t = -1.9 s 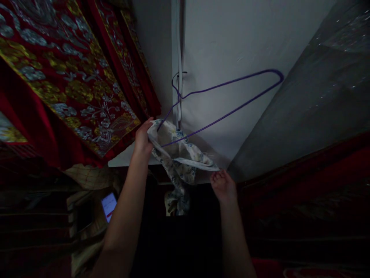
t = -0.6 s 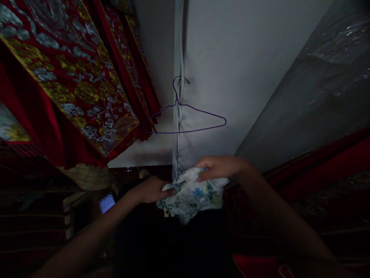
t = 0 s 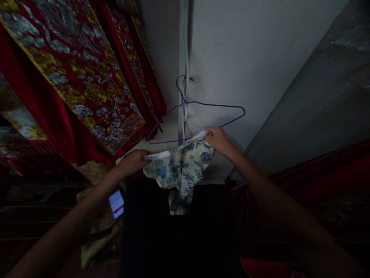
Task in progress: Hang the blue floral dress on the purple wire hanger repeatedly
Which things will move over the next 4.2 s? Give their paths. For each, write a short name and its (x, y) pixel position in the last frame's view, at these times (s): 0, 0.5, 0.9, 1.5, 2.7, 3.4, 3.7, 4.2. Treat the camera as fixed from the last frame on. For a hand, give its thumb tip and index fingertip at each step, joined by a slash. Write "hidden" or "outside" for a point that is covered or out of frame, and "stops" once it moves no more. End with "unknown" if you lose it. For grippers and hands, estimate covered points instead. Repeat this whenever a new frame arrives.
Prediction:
blue floral dress: (182, 168) (182, 160) (191, 150) (187, 154) (178, 160) (172, 158) stops
purple wire hanger: (191, 120) (192, 117) (187, 109) (184, 109) (198, 113) (188, 116) stops
left hand: (151, 162)/(150, 162) (149, 126)/(157, 120) (147, 115)/(150, 114) (148, 111)/(149, 115) unknown
right hand: (207, 137)/(204, 139) (213, 138)/(213, 121) (232, 119)/(233, 122) (245, 112)/(221, 119) (211, 140)/(226, 120) (193, 164)/(191, 168) (185, 167)/(185, 174) (184, 174)/(186, 185)

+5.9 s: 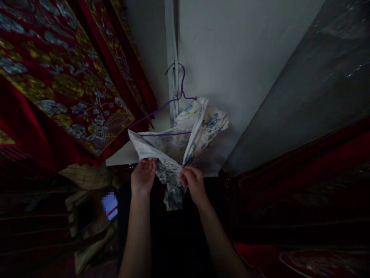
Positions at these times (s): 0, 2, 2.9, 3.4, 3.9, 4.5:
blue floral dress: (176, 154) (177, 162) (188, 154) (197, 148) (184, 147) (204, 142)
purple wire hanger: (176, 112) (176, 112) (188, 106) (184, 103) (181, 101) (204, 75)
right hand: (182, 168)/(181, 177) (199, 129)/(204, 137) (222, 129)/(241, 106) unknown

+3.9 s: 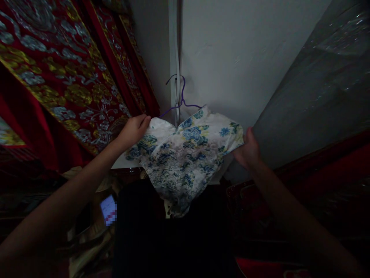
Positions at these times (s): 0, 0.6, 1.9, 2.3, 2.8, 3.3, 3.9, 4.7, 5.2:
blue floral dress: (184, 154) (202, 150) (182, 161) (185, 158) (184, 156) (175, 155) (176, 155) (168, 155) (169, 154)
purple wire hanger: (182, 110) (202, 89) (179, 114) (173, 113) stops
left hand: (150, 117)/(147, 126) (160, 111)/(169, 114) (178, 170)/(182, 161) (183, 182)/(187, 183) (179, 188)/(182, 182) (180, 195)/(179, 182) (182, 193)/(183, 190) (175, 194)/(176, 194) (176, 194)/(176, 198)
right hand: (240, 124)/(222, 130) (255, 132)/(239, 136) (238, 122)/(231, 127) (207, 176)/(207, 175) (180, 187)/(177, 186) (182, 187)/(182, 195) (182, 191)/(186, 201) (178, 192)/(181, 198) (179, 190)/(179, 195)

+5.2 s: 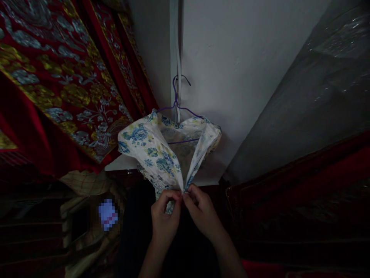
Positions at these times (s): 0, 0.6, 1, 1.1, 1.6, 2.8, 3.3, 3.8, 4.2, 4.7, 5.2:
blue floral dress: (171, 156) (170, 158) (170, 160) (171, 158) (171, 164) (175, 171) (181, 170) (182, 187) (176, 184) (167, 169) (181, 170)
left hand: (178, 197)/(178, 201) (174, 198)/(176, 204) (175, 197)/(179, 205) (178, 195)/(181, 203) (170, 145)/(170, 132) (135, 173)/(137, 172) (178, 200)/(180, 204) (158, 185)/(178, 180) (158, 195)/(152, 202) (145, 167)/(146, 167) (150, 160)/(153, 162)
right hand: (182, 193)/(182, 198) (179, 194)/(184, 205) (176, 170)/(178, 181) (177, 145)/(178, 156) (178, 130)/(177, 141) (185, 202)/(190, 215) (185, 173)/(175, 179) (172, 221)/(163, 194) (191, 153)/(191, 143) (188, 138)/(184, 137) (203, 147)/(202, 149)

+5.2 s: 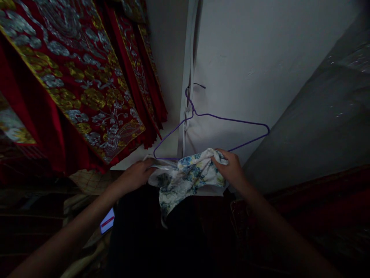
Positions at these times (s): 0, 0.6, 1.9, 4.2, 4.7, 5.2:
blue floral dress: (186, 178) (182, 176) (185, 164) (185, 182) (186, 192) (189, 198)
purple wire hanger: (202, 133) (194, 128) (185, 118) (202, 110) (194, 123) (192, 125)
left hand: (155, 165)/(159, 166) (156, 133)/(165, 124) (151, 128)/(148, 127) unknown
right hand: (210, 156)/(209, 158) (223, 154)/(237, 133) (234, 136)/(222, 133) (227, 139)/(240, 126) (225, 154)/(231, 135) (221, 159)/(232, 134)

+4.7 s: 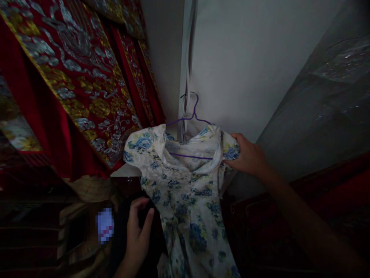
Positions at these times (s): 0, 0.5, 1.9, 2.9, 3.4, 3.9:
blue floral dress: (186, 195) (190, 200) (182, 199) (189, 186) (197, 181) (199, 188)
left hand: (155, 209)/(150, 203) (182, 166)/(185, 177) (187, 199)/(188, 213) (185, 194)/(187, 196) (192, 198)/(194, 202) (197, 148)/(199, 144)
right hand: (222, 156)/(226, 138) (218, 161)/(227, 138) (192, 194)/(192, 205) (190, 193)/(189, 205) (199, 141)/(195, 147) (203, 148)/(200, 159)

